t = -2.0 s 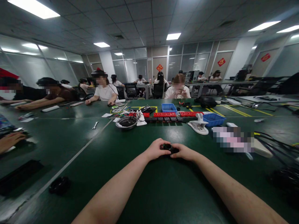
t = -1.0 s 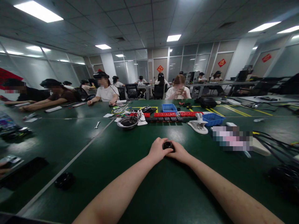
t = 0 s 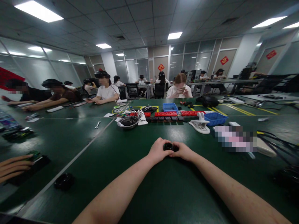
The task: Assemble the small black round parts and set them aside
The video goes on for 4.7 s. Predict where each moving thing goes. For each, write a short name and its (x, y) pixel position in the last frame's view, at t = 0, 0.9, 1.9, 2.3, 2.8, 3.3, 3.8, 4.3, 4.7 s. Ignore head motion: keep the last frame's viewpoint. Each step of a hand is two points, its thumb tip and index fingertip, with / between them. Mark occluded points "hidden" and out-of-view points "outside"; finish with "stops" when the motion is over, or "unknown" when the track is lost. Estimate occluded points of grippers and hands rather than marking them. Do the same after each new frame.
right hand: (170, 155)/(170, 150) (172, 155)/(168, 148) (169, 155)/(167, 146) (172, 155)/(168, 149) (170, 155)/(171, 149) (169, 153)/(167, 141) (172, 153)/(168, 147) (171, 154)/(171, 148) (168, 151)/(170, 145)

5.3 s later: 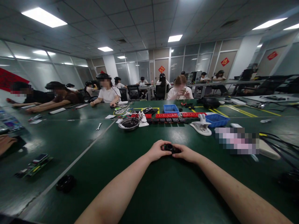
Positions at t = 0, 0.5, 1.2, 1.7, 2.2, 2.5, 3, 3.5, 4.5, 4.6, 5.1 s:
right hand: (173, 156)/(167, 148) (172, 156)/(171, 151) (173, 159)/(167, 150) (172, 159)/(168, 152) (169, 155)/(173, 151) (169, 157)/(168, 148) (172, 158)/(168, 151) stops

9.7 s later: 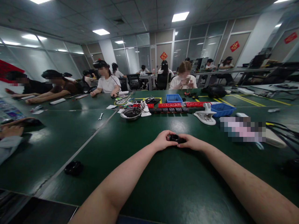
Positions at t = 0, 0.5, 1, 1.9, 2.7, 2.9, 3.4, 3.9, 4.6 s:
right hand: (178, 146)/(173, 140) (178, 146)/(173, 140) (175, 146)/(176, 140) (178, 146)/(172, 140) (176, 146)/(175, 140) (173, 144)/(176, 138) (176, 146)/(172, 139) (177, 146)/(172, 140) (175, 145)/(177, 140)

